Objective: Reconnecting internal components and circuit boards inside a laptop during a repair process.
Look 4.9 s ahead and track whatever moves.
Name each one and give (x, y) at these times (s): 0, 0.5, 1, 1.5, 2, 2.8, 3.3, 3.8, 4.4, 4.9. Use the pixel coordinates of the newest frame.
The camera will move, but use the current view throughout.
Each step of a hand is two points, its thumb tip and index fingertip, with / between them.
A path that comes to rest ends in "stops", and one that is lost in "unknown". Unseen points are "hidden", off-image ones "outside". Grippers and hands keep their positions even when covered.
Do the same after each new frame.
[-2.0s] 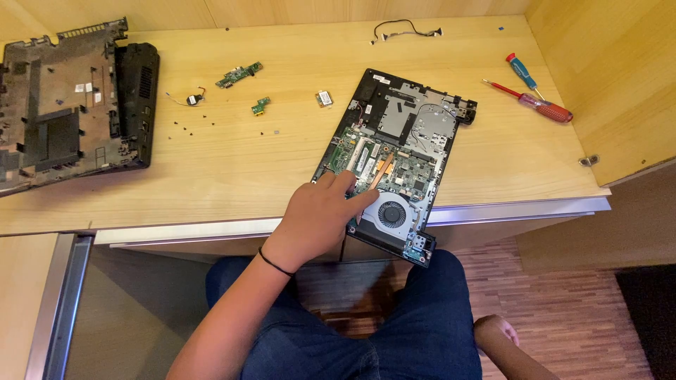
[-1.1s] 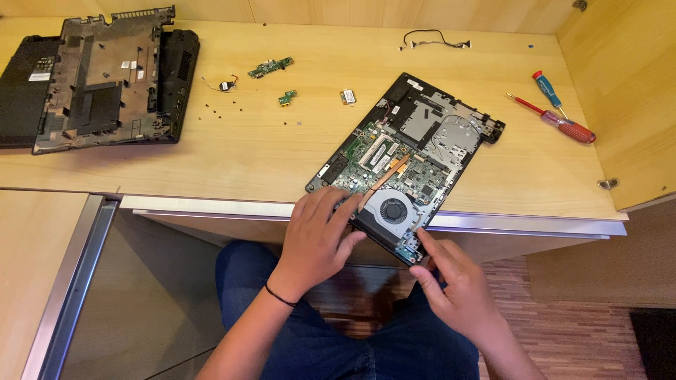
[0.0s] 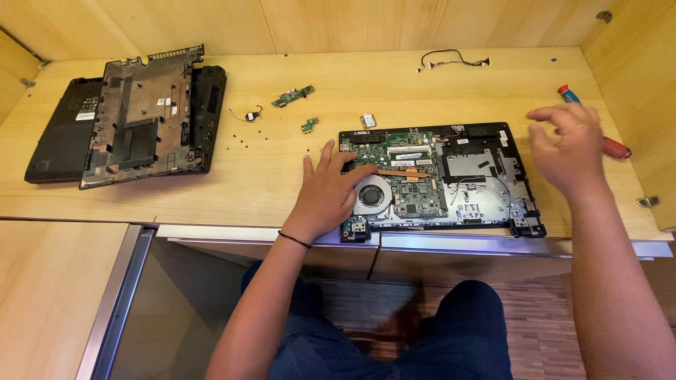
red screwdriver: (606, 145) (574, 127) (575, 128) (573, 128) (572, 126) (561, 131) stops
left hand: (351, 189)/(374, 168) (354, 184)/(373, 172) (374, 181)/(383, 170) (266, 138)/(281, 129) (277, 152)/(286, 139) (299, 163)/(310, 153) (297, 163)/(309, 158) (274, 147)/(282, 139) (246, 121)/(255, 120) (256, 113)/(252, 96)
right hand: (535, 125)/(530, 117) (582, 138)/(565, 125) (580, 138)/(573, 124) (571, 143)/(564, 122) (575, 133)/(563, 116) (567, 137)/(555, 127) (568, 139)/(554, 127) (566, 139)/(554, 128) (560, 138)/(556, 123) (559, 139)/(552, 126)

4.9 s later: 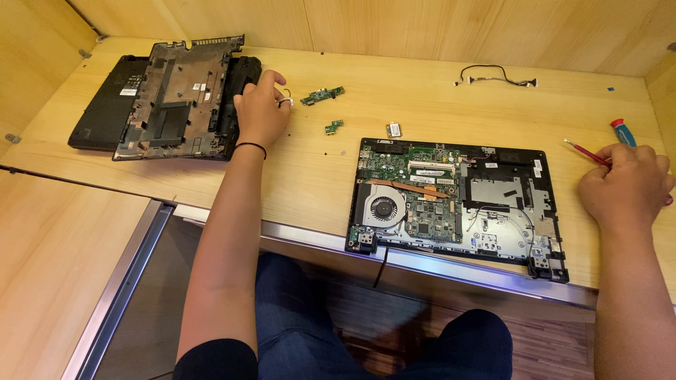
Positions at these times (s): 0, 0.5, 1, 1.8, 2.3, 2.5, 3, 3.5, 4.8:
red screwdriver: (609, 165) (609, 164) (608, 163) (607, 163) (609, 163) (609, 163) (611, 162) (611, 165) (622, 178)
black coin-cell battery with wire lead: (289, 102) (291, 89) (290, 101) (289, 84) (289, 71) (311, 81) (372, 136) (371, 135) (374, 156)
left hand: (286, 105)/(284, 88) (291, 87)/(293, 84) (278, 97)/(287, 87) (290, 110)/(298, 113) (284, 68)/(290, 63) (306, 76)/(307, 73) (374, 130)/(376, 128) (368, 134)/(379, 126) (369, 156)/(365, 147)
right hand: (606, 174)/(600, 158) (604, 173)/(600, 157) (605, 173)/(599, 157) (605, 172)/(599, 157) (605, 171)/(598, 156) (605, 171)/(599, 156) (606, 171)/(600, 157) (615, 173)/(606, 156) (388, 152)/(388, 141)

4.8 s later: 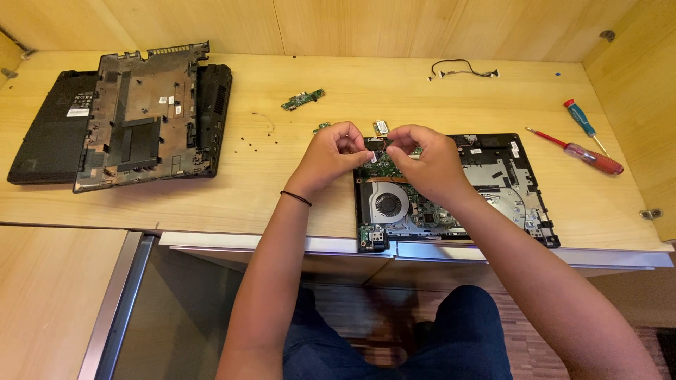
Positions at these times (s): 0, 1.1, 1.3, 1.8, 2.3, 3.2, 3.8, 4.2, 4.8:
black coin-cell battery with wire lead: (375, 156) (520, 216) (520, 207) (530, 218) (522, 221) (525, 227) (527, 231) (525, 230) (525, 225)
left hand: (369, 156)/(365, 148) (349, 156)/(367, 149) (353, 162)/(368, 151) (361, 162)/(368, 145) (373, 173)/(375, 154) (373, 174)/(379, 156) (373, 176)/(379, 156) (344, 143)/(360, 143) (362, 156)/(367, 154)
right hand: (391, 151)/(389, 140) (546, 205)/(544, 204) (542, 193)/(541, 189) (555, 208)/(552, 201) (544, 209)/(537, 201) (546, 216)/(540, 208) (550, 222)/(545, 213) (549, 222)/(542, 212) (546, 217)/(540, 207)

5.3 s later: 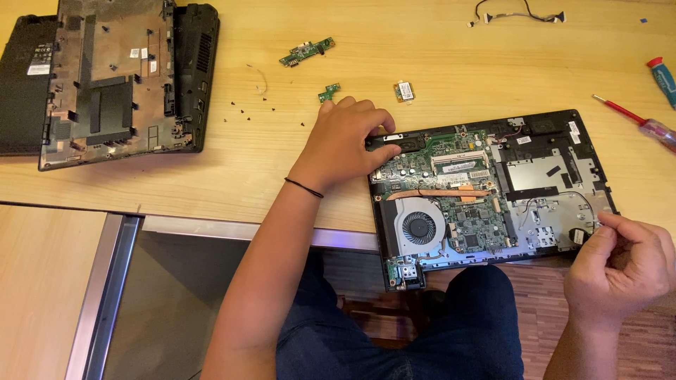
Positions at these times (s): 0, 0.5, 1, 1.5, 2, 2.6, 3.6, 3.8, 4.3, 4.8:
black coin-cell battery with wire lead: (578, 236) (578, 238) (577, 231) (579, 229) (580, 228) (435, 202) (391, 190) stops
left hand: (397, 153)/(389, 138) (396, 153)/(393, 138) (395, 153)/(391, 140) (396, 154)/(393, 140) (395, 155)/(392, 141) (391, 155)/(397, 149) (399, 174)/(398, 168) (398, 176)/(397, 171) (380, 164)/(381, 160) (381, 169)/(383, 164)
right hand: (610, 226)/(604, 215) (611, 230)/(605, 217) (612, 223)/(604, 213) (614, 220)/(602, 212) (615, 217)/(603, 211) (454, 190)/(453, 181) (410, 174)/(412, 168) (410, 174)/(413, 174) (398, 177)/(403, 179) (399, 176)/(405, 178)

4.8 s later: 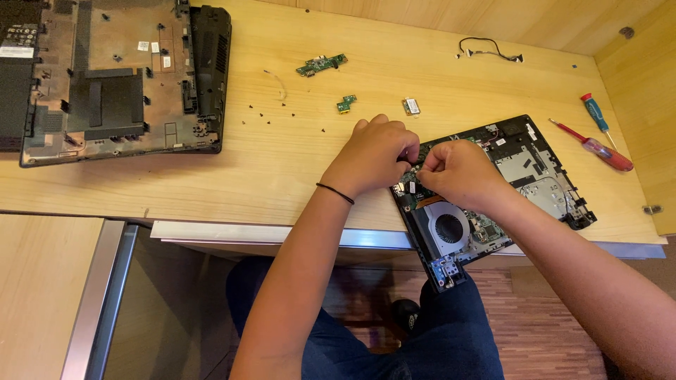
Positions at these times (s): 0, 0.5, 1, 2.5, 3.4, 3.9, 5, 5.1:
open laptop chassis with motherboard and fan: (487, 195) (491, 196) (496, 199) (508, 195) stops
black coin-cell battery with wire lead: (411, 188) (417, 198) (421, 202) (427, 207) stops
left hand: (406, 170)/(408, 165) (406, 175)/(409, 164) (419, 209)/(416, 194) (423, 182)/(422, 184) (418, 185)/(417, 179) (415, 182)/(415, 173) (418, 185)/(420, 178) (416, 185)/(420, 180)
right hand: (421, 176)/(426, 178) (424, 180)/(429, 184) (424, 184)/(427, 189) (436, 187)/(437, 183) stops

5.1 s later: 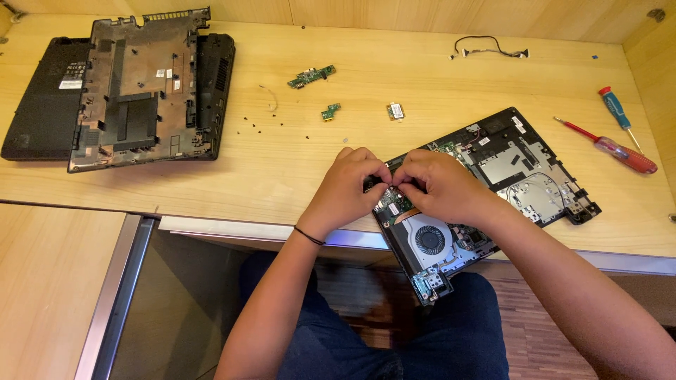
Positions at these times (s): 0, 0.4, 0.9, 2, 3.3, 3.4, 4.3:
left hand: (383, 189)/(384, 184) (379, 187)/(383, 184) (388, 198)/(391, 192) (393, 193)/(394, 187) (388, 190)/(389, 186) (387, 189)/(390, 186) (367, 186)/(373, 183)

